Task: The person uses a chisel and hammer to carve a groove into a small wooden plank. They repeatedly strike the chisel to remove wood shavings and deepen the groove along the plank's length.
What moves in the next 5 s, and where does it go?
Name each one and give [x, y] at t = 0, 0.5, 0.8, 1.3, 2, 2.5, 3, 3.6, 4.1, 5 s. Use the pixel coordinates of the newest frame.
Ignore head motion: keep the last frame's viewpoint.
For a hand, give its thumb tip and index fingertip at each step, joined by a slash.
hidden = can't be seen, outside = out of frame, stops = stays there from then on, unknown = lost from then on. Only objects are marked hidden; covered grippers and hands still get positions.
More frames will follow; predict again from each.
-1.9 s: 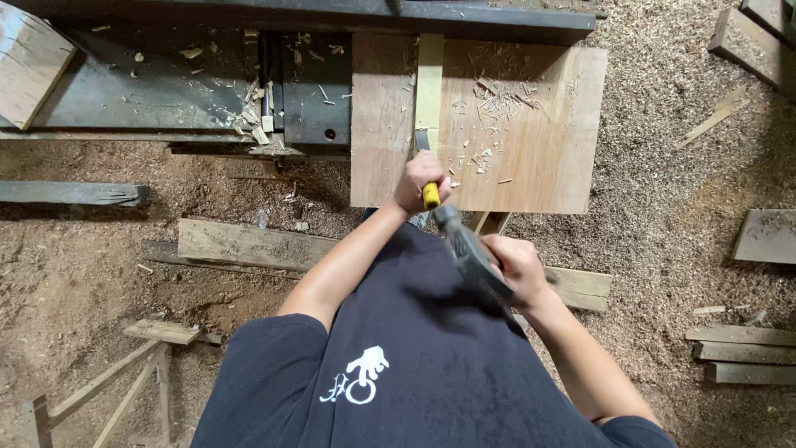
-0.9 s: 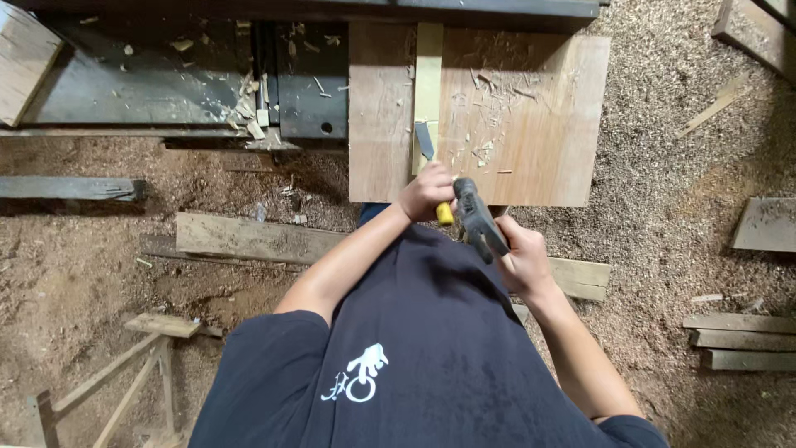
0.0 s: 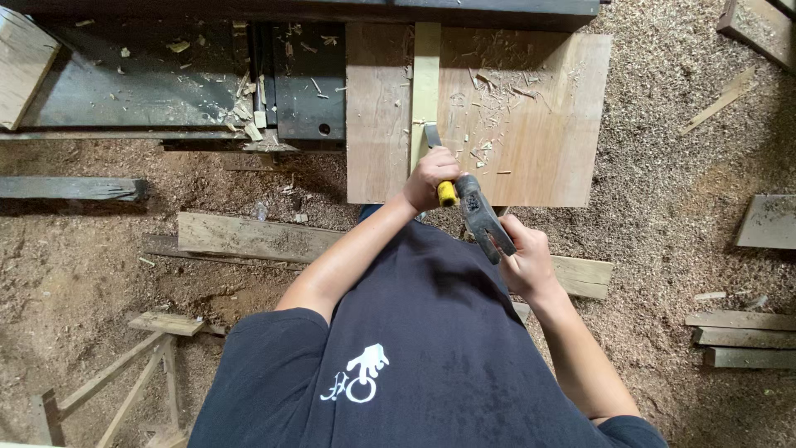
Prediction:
claw hammer: [485, 220] [489, 254] [483, 264] [482, 260] [487, 228] [478, 231] [478, 229] [479, 245] [463, 235] [460, 249]
left hand: [465, 179]/[453, 181] [464, 171]/[447, 180] [461, 174]/[445, 182] [459, 174]/[446, 180] [462, 208]/[449, 203] [460, 193]/[446, 189] [461, 180]/[446, 184] [460, 173]/[450, 179] [460, 171]/[447, 178] [456, 166]/[444, 173]
right hand: [485, 231]/[490, 228] [482, 258]/[484, 246] [475, 262]/[478, 254] [476, 257]/[477, 246] [486, 238]/[490, 233] [482, 242]/[486, 238] [480, 239]/[485, 235] [477, 253]/[480, 244] [467, 246]/[478, 244] [466, 252]/[467, 242]

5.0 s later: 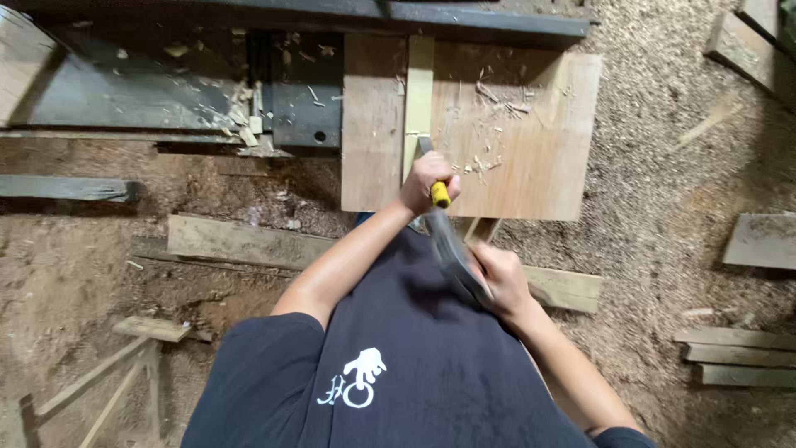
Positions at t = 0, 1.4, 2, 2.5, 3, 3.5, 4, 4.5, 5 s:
yellow-handled chisel: [432, 172] [444, 184] [442, 180] [442, 184] [441, 183] [439, 180] stops
claw hammer: [460, 255] [513, 226] [532, 216] [520, 215] [504, 213] [497, 215] [500, 216] [495, 213] [500, 233]
left hand: [457, 173]/[445, 179] [465, 202]/[466, 188] [462, 200]/[464, 193] [470, 205]/[450, 200] [466, 207]/[449, 204] [465, 202]/[448, 201] [466, 201]/[450, 202] [464, 201]/[448, 200] [469, 184]/[453, 191]
right hand: [466, 258]/[467, 249] [507, 243]/[507, 248] [525, 229]/[518, 235] [513, 228]/[511, 233] [494, 228]/[497, 235] [490, 232]/[488, 227] [492, 231]/[490, 227] [488, 230]/[488, 233] [503, 243]/[490, 246]

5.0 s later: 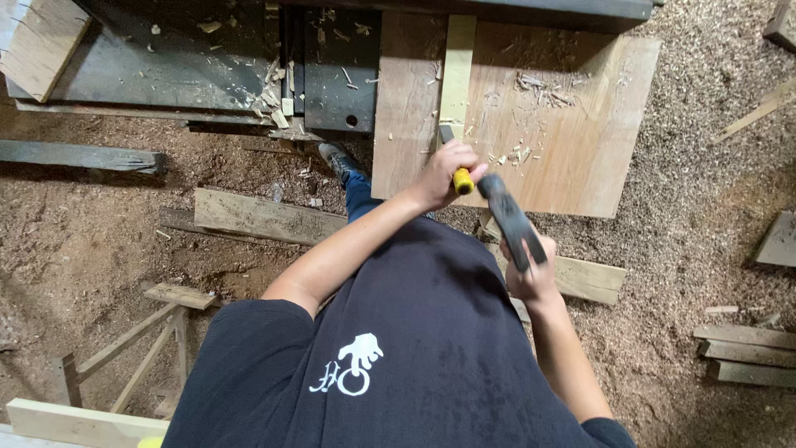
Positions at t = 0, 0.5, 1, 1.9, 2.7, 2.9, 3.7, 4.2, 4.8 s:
yellow-handled chisel: [455, 159] [454, 163] [454, 165] [452, 162] [448, 173] [449, 182] [460, 156] [455, 183] [459, 164]
claw hammer: [512, 224] [480, 240] [483, 241] [479, 233] [476, 247] [486, 243] [494, 278] [502, 237] [514, 269]
left hand: [485, 170]/[468, 177] [484, 179]/[465, 183] [477, 197]/[465, 195] [476, 176]/[458, 179] [468, 197]/[460, 197] [464, 215]/[464, 212] [482, 161]/[465, 167] [472, 214]/[460, 212] [483, 177]/[467, 181]
right hand: [515, 235]/[502, 237] [481, 255]/[495, 250] [478, 252]/[485, 251] [481, 252]/[493, 252] [481, 252]/[485, 249] [490, 252]/[493, 246] [483, 271]/[485, 261] [504, 251]/[502, 243] [502, 257]/[504, 248]

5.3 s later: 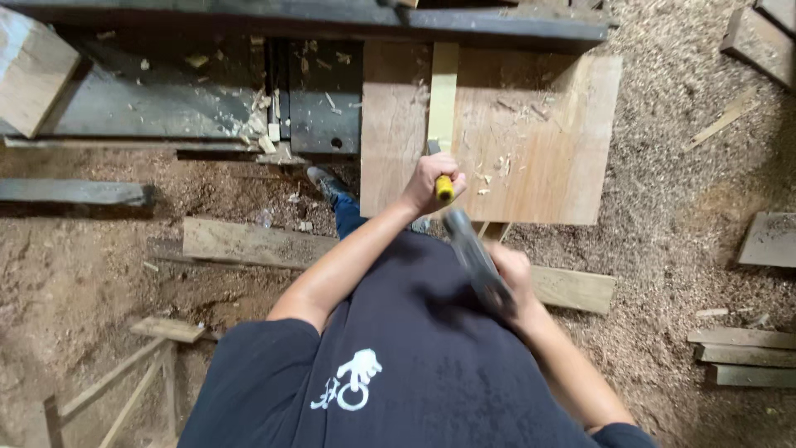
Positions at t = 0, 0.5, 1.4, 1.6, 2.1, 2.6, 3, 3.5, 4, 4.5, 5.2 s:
yellow-handled chisel: [439, 171] [439, 187] [439, 166] [439, 167] [436, 184] [441, 173] [441, 174] [434, 187] [443, 185] [441, 181] [438, 178]
claw hammer: [480, 261] [473, 237] [477, 261] [462, 240] [480, 241] [486, 283] [461, 243] [490, 237] [490, 236] [490, 236] [471, 271]
left hand: [461, 179]/[447, 183] [455, 221]/[451, 217] [460, 180]/[448, 182] [459, 186]/[446, 185] [454, 217]/[449, 214] [462, 184]/[449, 187] [459, 191]/[447, 193] [454, 221]/[442, 220] [461, 214]/[449, 212] [459, 204]/[446, 204] [457, 196]/[445, 197]
right hand: [473, 267]/[471, 249] [473, 250]/[476, 245] [470, 266]/[474, 253] [461, 251]/[475, 252] [477, 255]/[483, 249] [473, 272]/[479, 262] [461, 254]/[474, 252] [491, 250]/[492, 245] [491, 248]/[494, 251] [493, 248]/[495, 250] [474, 278]/[479, 257]

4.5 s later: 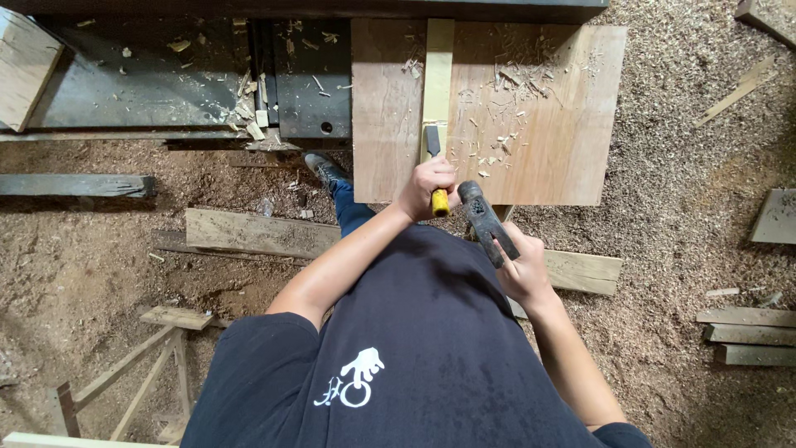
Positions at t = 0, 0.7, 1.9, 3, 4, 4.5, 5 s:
yellow-handled chisel: [437, 171] [434, 167] [431, 164] [469, 166] [572, 183] [572, 182] [563, 184]
claw hammer: [488, 225] [469, 262] [460, 240] [521, 210] [608, 202] [618, 188] [614, 200]
left hand: [456, 193]/[443, 193] [454, 185]/[441, 187] [450, 184]/[437, 186] [489, 177]/[472, 178] [593, 198]/[578, 200] [596, 193]/[580, 195] [587, 198]/[570, 198]
right hand: [491, 237]/[494, 240] [472, 268]/[477, 247] [461, 249]/[484, 239] [511, 221]/[511, 225] [603, 198]/[600, 206] [615, 183]/[606, 188] [609, 195]/[605, 205]

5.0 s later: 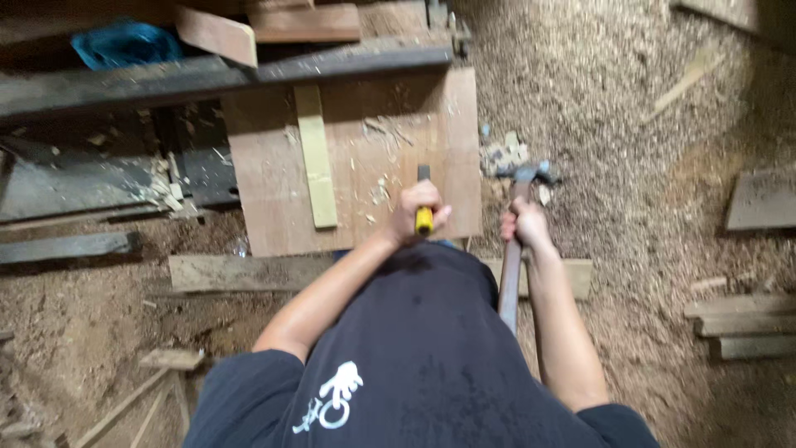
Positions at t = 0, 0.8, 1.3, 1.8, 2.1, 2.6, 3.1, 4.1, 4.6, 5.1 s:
yellow-handled chisel: [423, 200] [377, 210] [337, 208] [338, 194] [340, 192] [338, 196] [333, 193] stops
claw hammer: [520, 199] [478, 188] [408, 218] [394, 234] [392, 229] [392, 279] [369, 269] [368, 272] [363, 274] [361, 304]
left hand: [448, 211]/[433, 214] [398, 215]/[385, 220] [361, 227]/[347, 230] [363, 212]/[348, 211] [364, 210]/[350, 212] [364, 198]/[349, 211] [358, 197]/[347, 208] [359, 209]/[342, 219] [354, 207]/[343, 216] [352, 202]/[336, 213]
right hand: [515, 194]/[512, 205] [473, 209]/[473, 206] [392, 241]/[397, 242] [380, 244]/[389, 252] [382, 244]/[391, 245] [383, 283]/[392, 278] [365, 279]/[388, 273] [369, 284]/[387, 270] [356, 280]/[388, 271] [365, 316]/[383, 279]

